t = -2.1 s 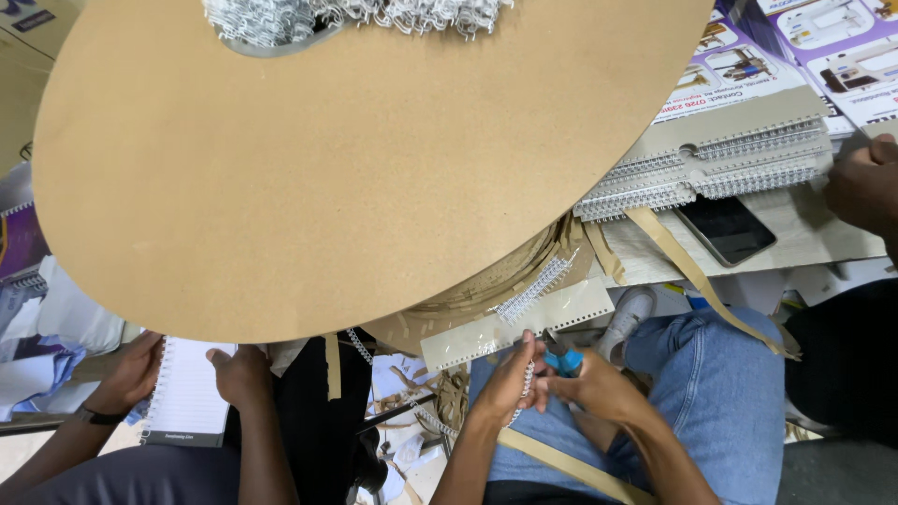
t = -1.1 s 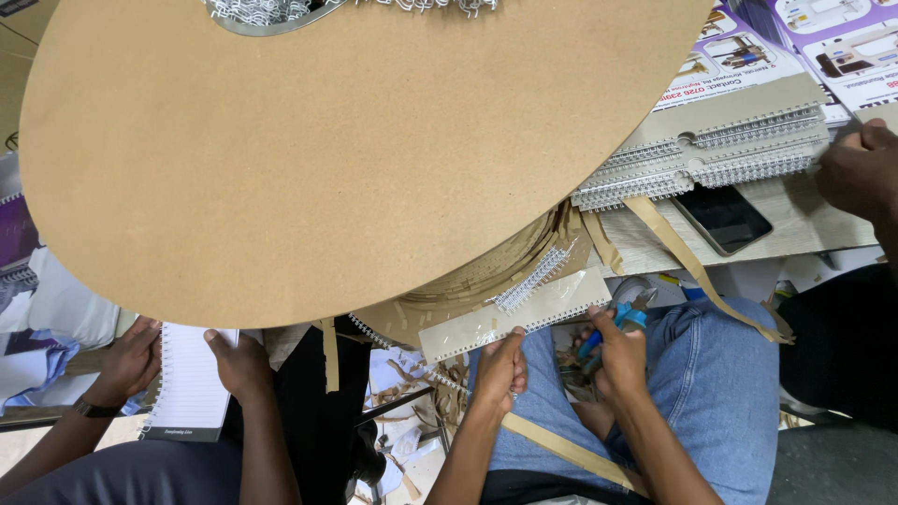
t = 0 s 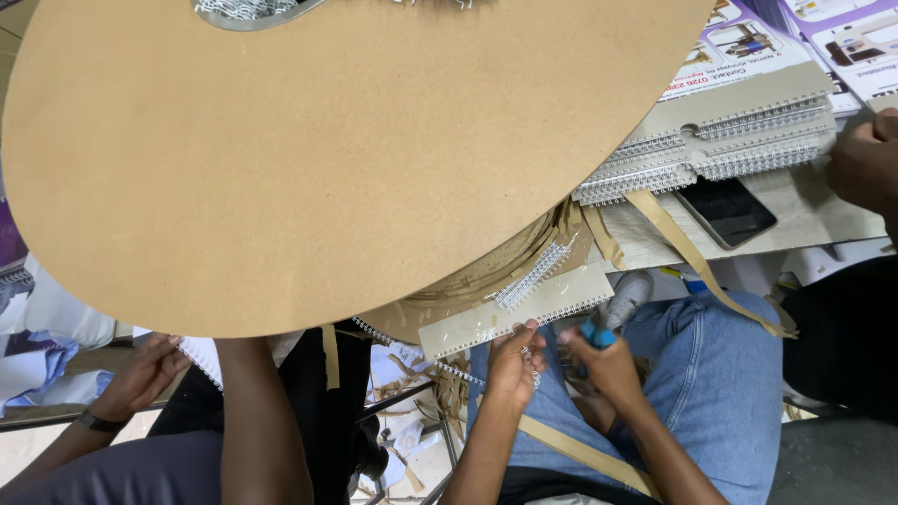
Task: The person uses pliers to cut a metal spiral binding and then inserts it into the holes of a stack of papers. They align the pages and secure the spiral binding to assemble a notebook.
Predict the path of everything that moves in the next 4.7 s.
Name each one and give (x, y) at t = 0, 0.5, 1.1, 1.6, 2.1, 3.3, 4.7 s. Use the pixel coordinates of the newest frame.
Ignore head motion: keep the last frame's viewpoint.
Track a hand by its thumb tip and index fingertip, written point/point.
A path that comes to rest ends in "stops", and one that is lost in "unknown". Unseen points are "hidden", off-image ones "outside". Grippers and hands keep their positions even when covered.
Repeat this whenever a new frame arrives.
blue-handled cutting pliers: (598, 335) (626, 322) (585, 300) (618, 315) (615, 314) (555, 348) (589, 295)
long strand of white spiral binding wire: (460, 375) (453, 388) (446, 381) (524, 356) (491, 338) (418, 346) (446, 374)
short cut white spiral wire: (567, 311) (570, 328) (528, 298) hidden hidden hidden hidden
short cut white spiral wire: hidden hidden hidden hidden hidden (575, 308) (528, 290)
left hand: (532, 322)/(530, 335) (538, 335)/(545, 331) (512, 319)/(532, 314) (538, 365)/(522, 382) (518, 331)/(507, 369) (535, 326)/(524, 366) (515, 312)/(501, 303)
right hand: (565, 339)/(572, 347) (600, 304)/(599, 309) (553, 305)/(541, 310) (588, 305)/(599, 313) (587, 302)/(600, 306) (543, 357)/(555, 365) (568, 290)/(560, 285)

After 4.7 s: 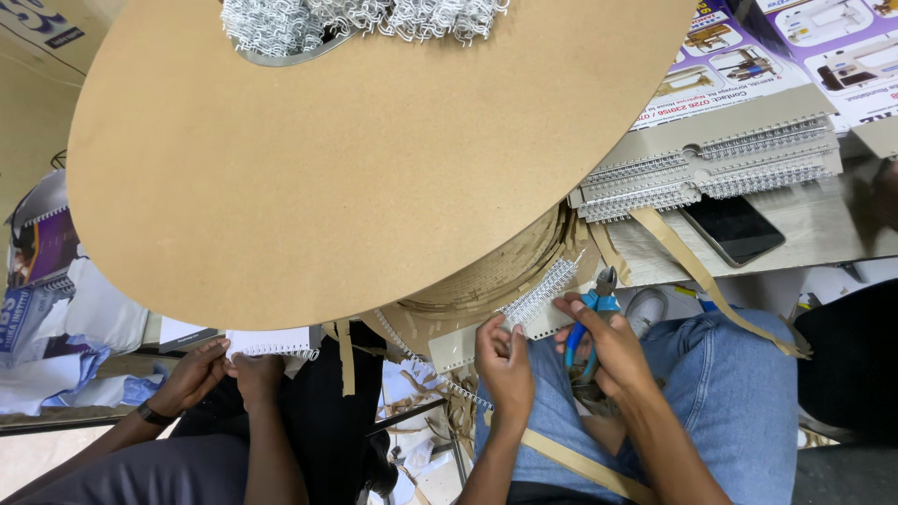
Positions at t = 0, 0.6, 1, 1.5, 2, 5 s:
blue-handled cutting pliers: (593, 311) (602, 315) (610, 322) (623, 353) (605, 376) (622, 267)
bunch of cut white spiral wires: (542, 288) (560, 281) (571, 285) (587, 337) (578, 386) hidden
left hand: (520, 327)/(507, 318) (561, 315)/(533, 297) (569, 315)/(555, 309) (602, 377)/(603, 373) (575, 358)/(565, 350) (543, 366)/(556, 359)
right hand: (572, 305)/(565, 301) (580, 305)/(569, 297) (582, 311)/(576, 302) (583, 355)/(597, 366) (577, 382)/(577, 375) unknown

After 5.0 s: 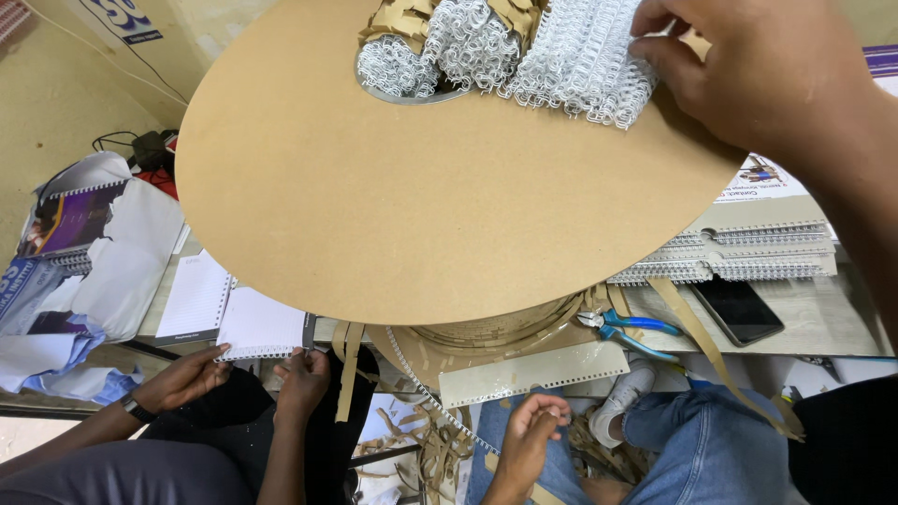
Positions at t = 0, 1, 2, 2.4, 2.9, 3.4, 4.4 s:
long strand of white spiral binding wire: (432, 401) (438, 409) (444, 373) (439, 376) (437, 379) (530, 391) (548, 410)
left hand: (555, 412)/(567, 407) (438, 387)/(401, 387) (426, 346)/(429, 329) (421, 340)/(419, 329) (406, 339)/(404, 335) (385, 334)/(384, 322) (536, 372)/(542, 355)

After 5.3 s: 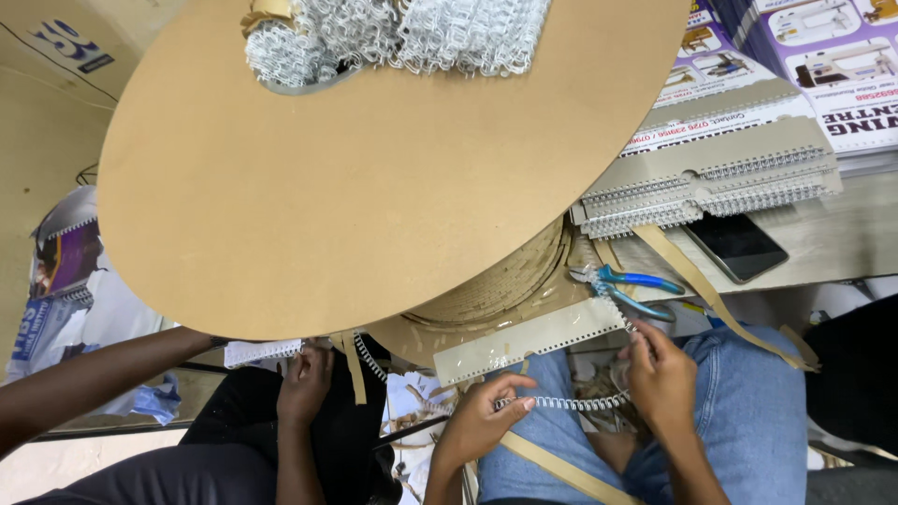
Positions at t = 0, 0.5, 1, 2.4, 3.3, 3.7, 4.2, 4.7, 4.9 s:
blue-handled cutting pliers: (622, 286) (622, 286) (622, 286) (622, 286) (622, 286) (604, 287) (599, 353) (558, 377) (559, 378)
long strand of white spiral binding wire: (575, 404) (551, 382) (575, 381) (552, 364) (545, 353) (520, 359) (525, 399) (525, 405) (525, 406)
left hand: (533, 399)/(538, 388) (548, 404)/(571, 393) (526, 403)/(566, 394) (536, 387)/(530, 408) (524, 376)/(519, 396) (522, 358)/(519, 389) (532, 365)/(525, 371) (528, 358)/(526, 371) (529, 357)/(525, 373)
right hand: (637, 339)/(630, 322) (296, 356)/(310, 349) (282, 353)/(290, 346) (558, 337)/(584, 333) (581, 333)/(607, 324) (604, 308)/(618, 289) (588, 376)/(580, 371) (577, 404)/(549, 376) (550, 389)/(549, 377)

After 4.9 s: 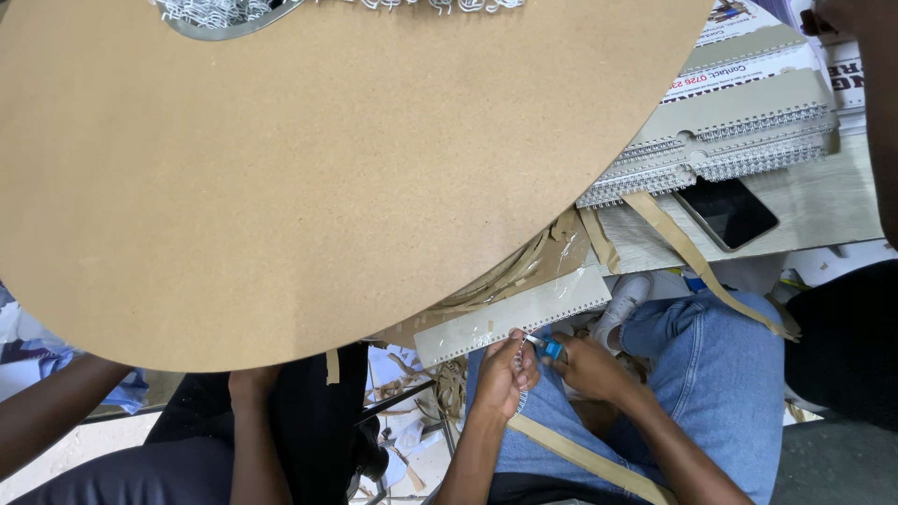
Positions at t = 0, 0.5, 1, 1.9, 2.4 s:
blue-handled cutting pliers: (553, 349) (596, 345) (608, 317) (618, 304) (563, 361)
long strand of white spiral binding wire: (521, 382) (525, 378) (532, 387) (532, 352) (485, 396)
short cut white spiral wire: (567, 316) (564, 315) (565, 317) (552, 284) (547, 277)
left hand: (524, 332)/(520, 347) (519, 318)/(533, 333) (528, 327)/(530, 330) (537, 318)/(547, 297) (537, 326)/(571, 346)
right hand: (543, 360)/(542, 348) (564, 343)/(574, 356) (577, 303)/(579, 315) (603, 284)/(595, 264) (528, 372)/(537, 382)

